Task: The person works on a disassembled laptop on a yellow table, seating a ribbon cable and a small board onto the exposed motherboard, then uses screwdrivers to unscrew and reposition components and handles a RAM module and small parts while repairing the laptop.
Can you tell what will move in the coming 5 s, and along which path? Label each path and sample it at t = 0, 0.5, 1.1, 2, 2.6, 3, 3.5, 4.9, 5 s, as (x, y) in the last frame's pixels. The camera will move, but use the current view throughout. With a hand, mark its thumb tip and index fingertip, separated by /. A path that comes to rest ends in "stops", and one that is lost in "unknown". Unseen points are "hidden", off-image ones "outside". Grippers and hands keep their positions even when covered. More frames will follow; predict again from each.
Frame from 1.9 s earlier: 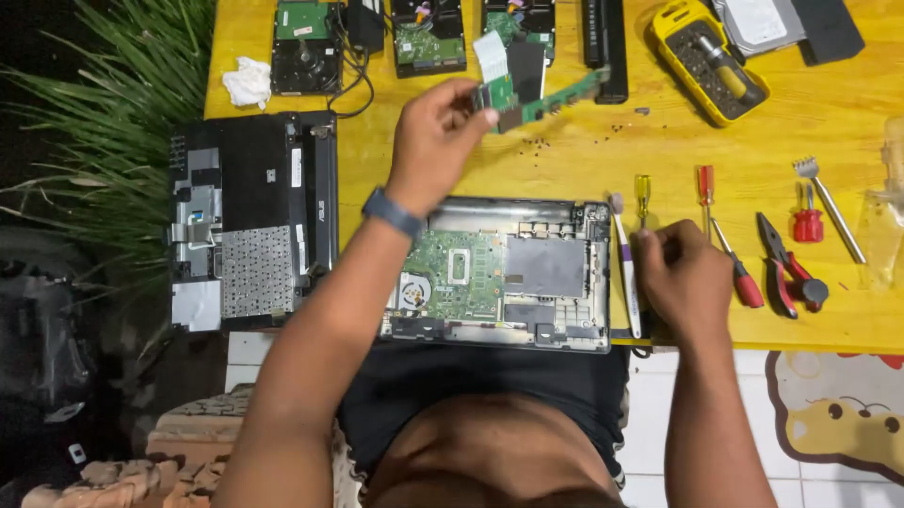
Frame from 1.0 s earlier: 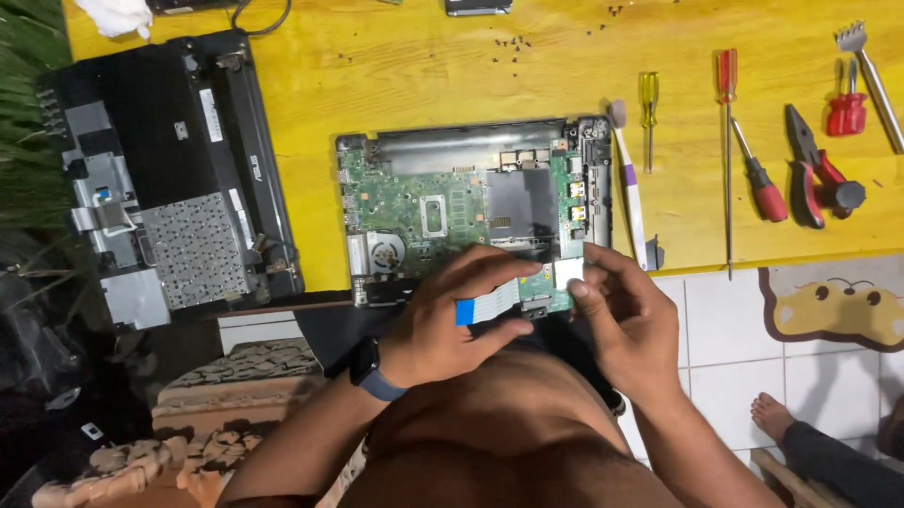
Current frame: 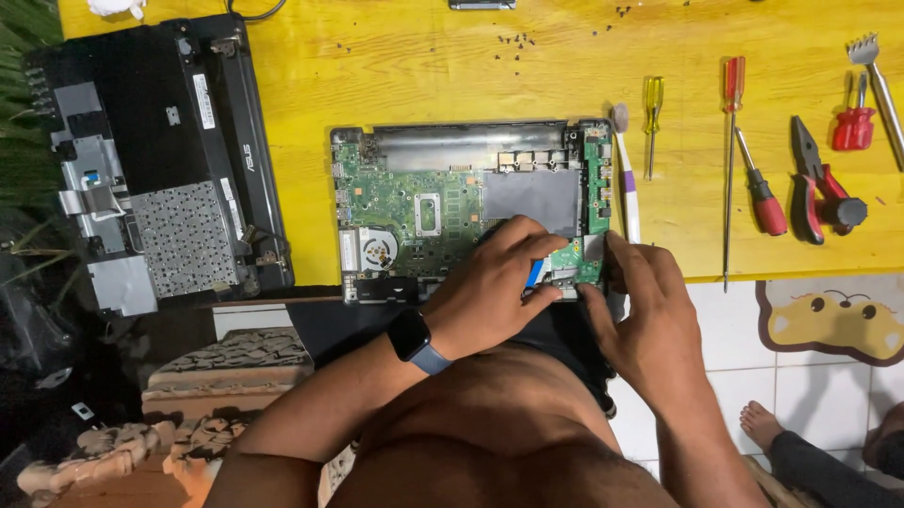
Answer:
white ribbon cable with blue tab: (541, 271) (549, 270) (552, 273) (547, 276) (545, 276) (530, 267) (518, 262) (508, 266) (503, 267)
left hand: (553, 287)/(565, 241) (553, 284)/(563, 242) (555, 278)/(557, 255) (549, 284)/(552, 262) (547, 288)/(560, 248) (532, 283)/(547, 231) (504, 279)/(517, 241) (489, 274)/(489, 254) (490, 275)/(491, 254)
right hand: (586, 285)/(614, 234) (584, 289)/(609, 235) (577, 287)/(595, 235) (588, 267)/(597, 215) (602, 256)/(591, 214) (605, 260)/(594, 214) (606, 270)/(601, 224) (536, 288)/(530, 264) (517, 290)/(515, 264)

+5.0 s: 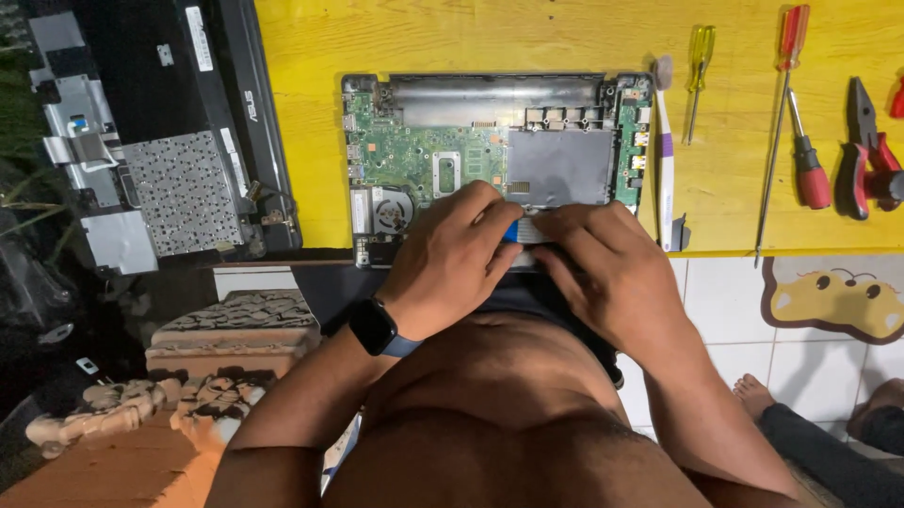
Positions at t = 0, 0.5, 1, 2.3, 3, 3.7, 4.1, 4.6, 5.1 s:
left hand: (510, 238)/(513, 215) (488, 239)/(496, 210) (498, 238)/(505, 209) (491, 235)/(495, 211) (492, 235)/(493, 217) stops
right hand: (540, 255)/(540, 227) (533, 252)/(533, 219) (540, 249)/(549, 224) (533, 252)/(538, 226) (527, 243)/(530, 220) (529, 245)/(534, 219) (526, 245)/(531, 219) (520, 243)/(522, 221) (521, 242)/(523, 219)

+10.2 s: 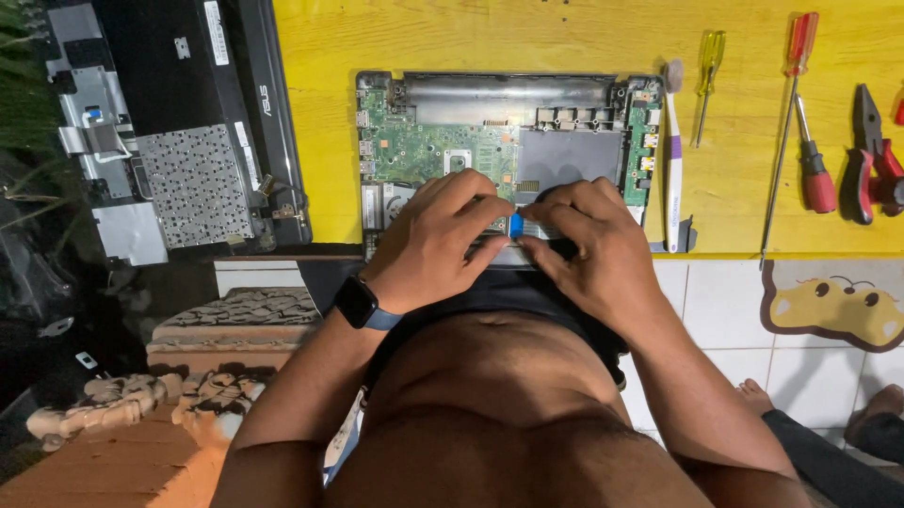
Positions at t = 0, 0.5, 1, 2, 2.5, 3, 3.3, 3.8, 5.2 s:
left hand: (503, 232)/(506, 217) (506, 230)/(505, 220) (508, 236)/(514, 218) (495, 232)/(505, 224) (488, 227)/(496, 217) (490, 228)/(501, 216) (491, 233)/(500, 219) (490, 238)/(500, 225) (486, 242)/(496, 220)
right hand: (523, 238)/(525, 215) (524, 237)/(524, 216) (523, 240)/(523, 213) (498, 316)/(481, 305) unknown

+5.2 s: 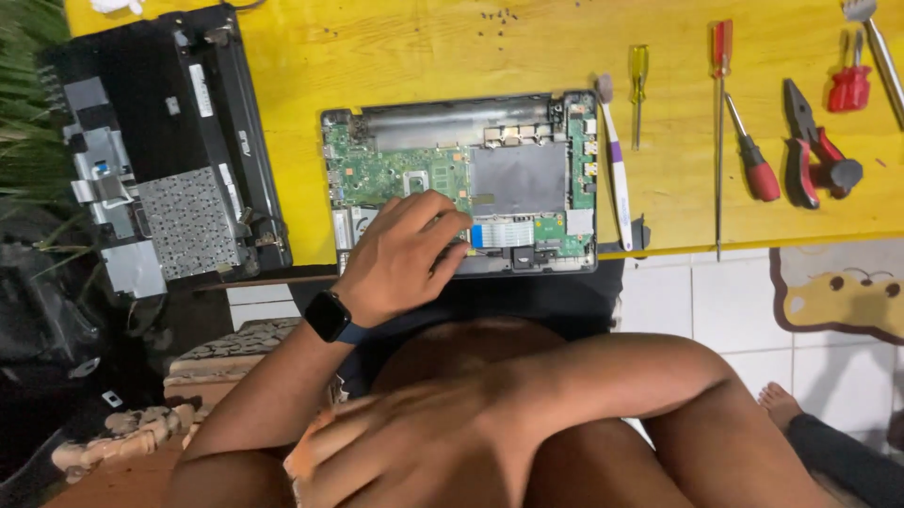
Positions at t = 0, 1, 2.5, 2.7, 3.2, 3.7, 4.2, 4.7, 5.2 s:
yellow-handled screwdriver: (638, 79) (640, 61) (644, 52) (648, 52) (665, 53) (720, 61) (663, 262) (618, 286) (608, 256)
tiny black screw: hidden hidden hidden hidden hidden hidden (533, 264) (521, 256) (527, 242)
left hand: (458, 246)/(464, 225) (462, 59)/(470, 42) (474, 42)/(482, 33) (431, 26)/(439, 24) (325, 35)/(327, 34) (426, 96)/(429, 89) (525, 261)/(517, 246) (515, 267)/(500, 254) (522, 251)/(513, 229)
right hand: outside (644, 87)/(656, 73) (653, 75)/(658, 64) (656, 76)/(660, 64) (671, 81)/(682, 61) (706, 86)/(740, 52) (639, 254)/(710, 215) (593, 285)/(661, 264) (591, 259)/(636, 246)

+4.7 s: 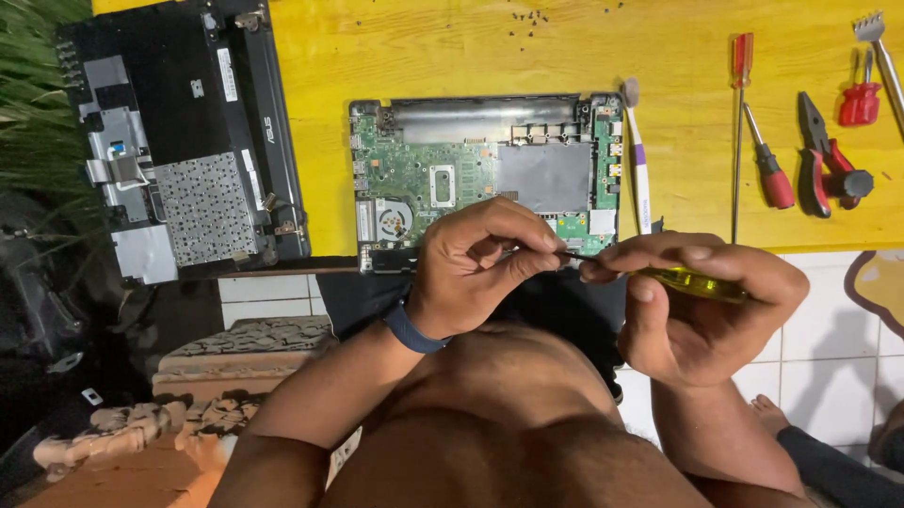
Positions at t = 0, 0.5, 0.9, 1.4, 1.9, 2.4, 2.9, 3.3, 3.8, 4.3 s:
yellow-handled screwdriver: (678, 279) (658, 256) (674, 280) (659, 290) (642, 278) (639, 242) (630, 223) (643, 230) (635, 225) (633, 225)
left hand: (553, 263)/(542, 249) (557, 249)/(552, 226) (560, 247)/(553, 226) (556, 248)/(559, 233) (544, 247)/(566, 230) (534, 236)/(552, 220) (538, 236)/(558, 217) (533, 239)/(560, 223) (534, 238)/(554, 221) (540, 236)/(551, 215)
right hand: (636, 282)/(708, 262) (630, 257)/(677, 245) (650, 278)/(701, 270) (633, 282)/(664, 287) (614, 273)/(632, 282) (612, 238)/(645, 229) (626, 217)/(629, 209) (626, 225)/(637, 219) (627, 218)/(628, 215) (624, 218)/(628, 213)

